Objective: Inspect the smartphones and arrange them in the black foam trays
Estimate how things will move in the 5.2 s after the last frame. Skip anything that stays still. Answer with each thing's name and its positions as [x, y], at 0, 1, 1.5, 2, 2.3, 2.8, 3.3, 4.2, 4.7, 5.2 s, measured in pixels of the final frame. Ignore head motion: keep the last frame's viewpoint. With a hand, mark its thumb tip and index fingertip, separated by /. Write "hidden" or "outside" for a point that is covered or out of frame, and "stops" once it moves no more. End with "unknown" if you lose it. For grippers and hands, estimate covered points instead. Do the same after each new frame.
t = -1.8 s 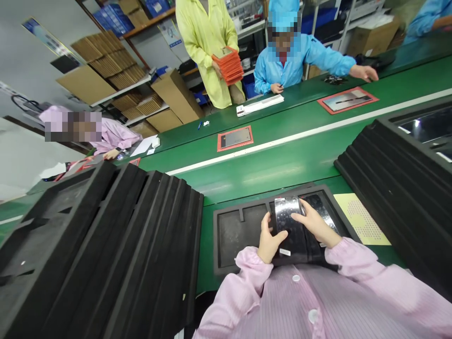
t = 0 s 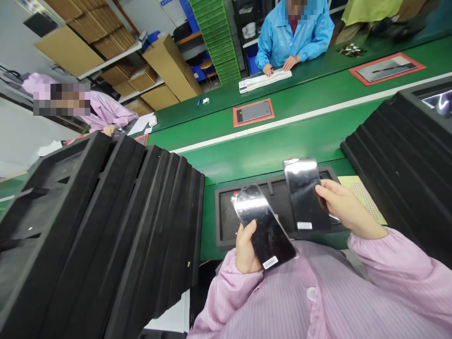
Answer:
black smartphone with screen film: [306, 196] hidden hidden hidden [283, 206] [283, 206] [283, 206] [283, 206] [349, 180] outside
black smartphone with screen film: [264, 227] [292, 240] [286, 238] [273, 216] [257, 211] hidden hidden [256, 211] [282, 169] outside
black smartphone with screen film: hidden hidden hidden [220, 247] [216, 259] [209, 289] [202, 275] [231, 215] [236, 164] hidden
black foam tray: [279, 207] [279, 207] [279, 207] [279, 207] [279, 207] [279, 207] [279, 207] [277, 208] [309, 179] outside
smartphone with gold camera rings: hidden hidden hidden hidden hidden hidden hidden hidden [223, 234] [229, 223]
left hand: [257, 220]/[258, 212] [288, 249]/[288, 220] [265, 221]/[274, 210] [220, 243]/[220, 233] [215, 260]/[218, 246] [216, 291]/[225, 263] [188, 261]/[208, 255] [231, 213]/[227, 201] unknown
right hand: [313, 187]/[314, 194] [327, 267]/[318, 267] [284, 210]/[299, 216] [269, 206]/[279, 211] [254, 206]/[263, 206] [206, 258]/[209, 261] [209, 289]/[215, 279] [295, 233]/[289, 236] [358, 232]/[351, 228] outside

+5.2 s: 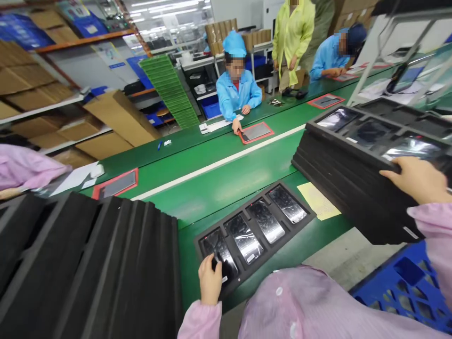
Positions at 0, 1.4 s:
black foam tray: [388, 141] [327, 125]
left hand: [216, 262]/[214, 255] [245, 238]/[231, 225]
right hand: [385, 165]/[393, 167] [260, 217]/[260, 210]

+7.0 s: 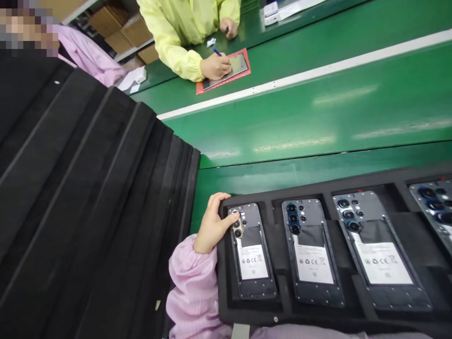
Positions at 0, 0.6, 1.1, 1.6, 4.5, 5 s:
black foam tray: [346, 254] [363, 254] [380, 253] [377, 248] [381, 271] [381, 271]
smartphone with gold camera rings: [251, 250] [250, 245] [249, 241] [262, 236] [243, 239] [252, 254]
smartphone with blue camera rings: [311, 252] [301, 243] [302, 245] [306, 240] [311, 250] [311, 250]
smartphone with blue camera rings: [378, 250] [367, 247] [359, 246] [365, 248] [375, 250] [375, 250]
smartphone with blue camera rings: [439, 221] outside outside outside outside outside
left hand: [235, 211]/[230, 199] [299, 259]/[294, 244] [340, 255]/[324, 240] [370, 255]/[352, 241] [240, 225]/[225, 228] [246, 225]/[234, 226]

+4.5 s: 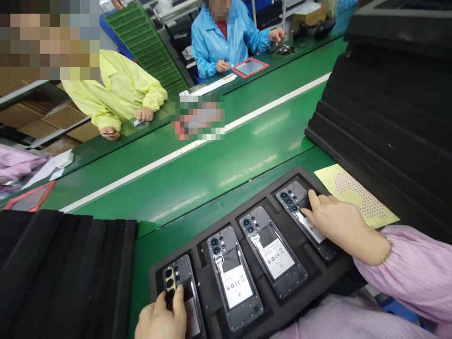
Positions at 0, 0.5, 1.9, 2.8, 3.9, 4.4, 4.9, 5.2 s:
smartphone with gold camera rings: [184, 299] [189, 312] [237, 283] outside hidden hidden hidden hidden
smartphone with blue camera rings: [309, 218] [316, 216] [275, 286] [297, 287] [281, 253] [272, 267] [266, 260] [267, 259]
left hand: [173, 287]/[165, 298] [174, 284]/[170, 290] [220, 269]/[232, 230] outside/[267, 269] [249, 223]/[251, 212] [247, 212]/[251, 211] [241, 213]/[246, 210] [241, 211]/[245, 208]
right hand: [304, 204]/[311, 198] [309, 201]/[318, 203] [261, 259]/[258, 208] outside/[294, 271] [280, 276]/[272, 238] [276, 284]/[267, 243] [271, 284]/[260, 242] [274, 250]/[256, 240]

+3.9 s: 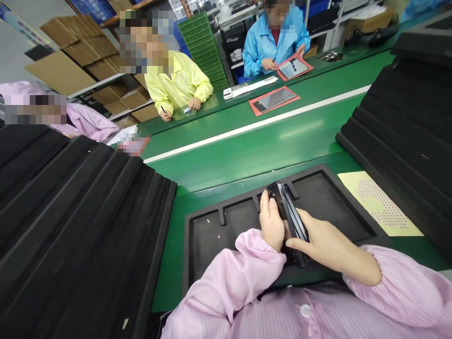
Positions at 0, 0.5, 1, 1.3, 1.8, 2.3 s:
smartphone with blue camera rings: [292, 224] [283, 231] [279, 226] [279, 226] [279, 219] [286, 222]
left hand: [271, 193]/[272, 190] [270, 185]/[273, 188] [265, 187]/[268, 187] [264, 186]/[268, 186] [248, 184]/[261, 181] [293, 257]/[275, 219]
right hand: [288, 239]/[286, 214] [283, 244]/[281, 217] [279, 242]/[275, 215] [287, 220]/[273, 210] [287, 232]/[277, 232] [289, 257]/[285, 221]

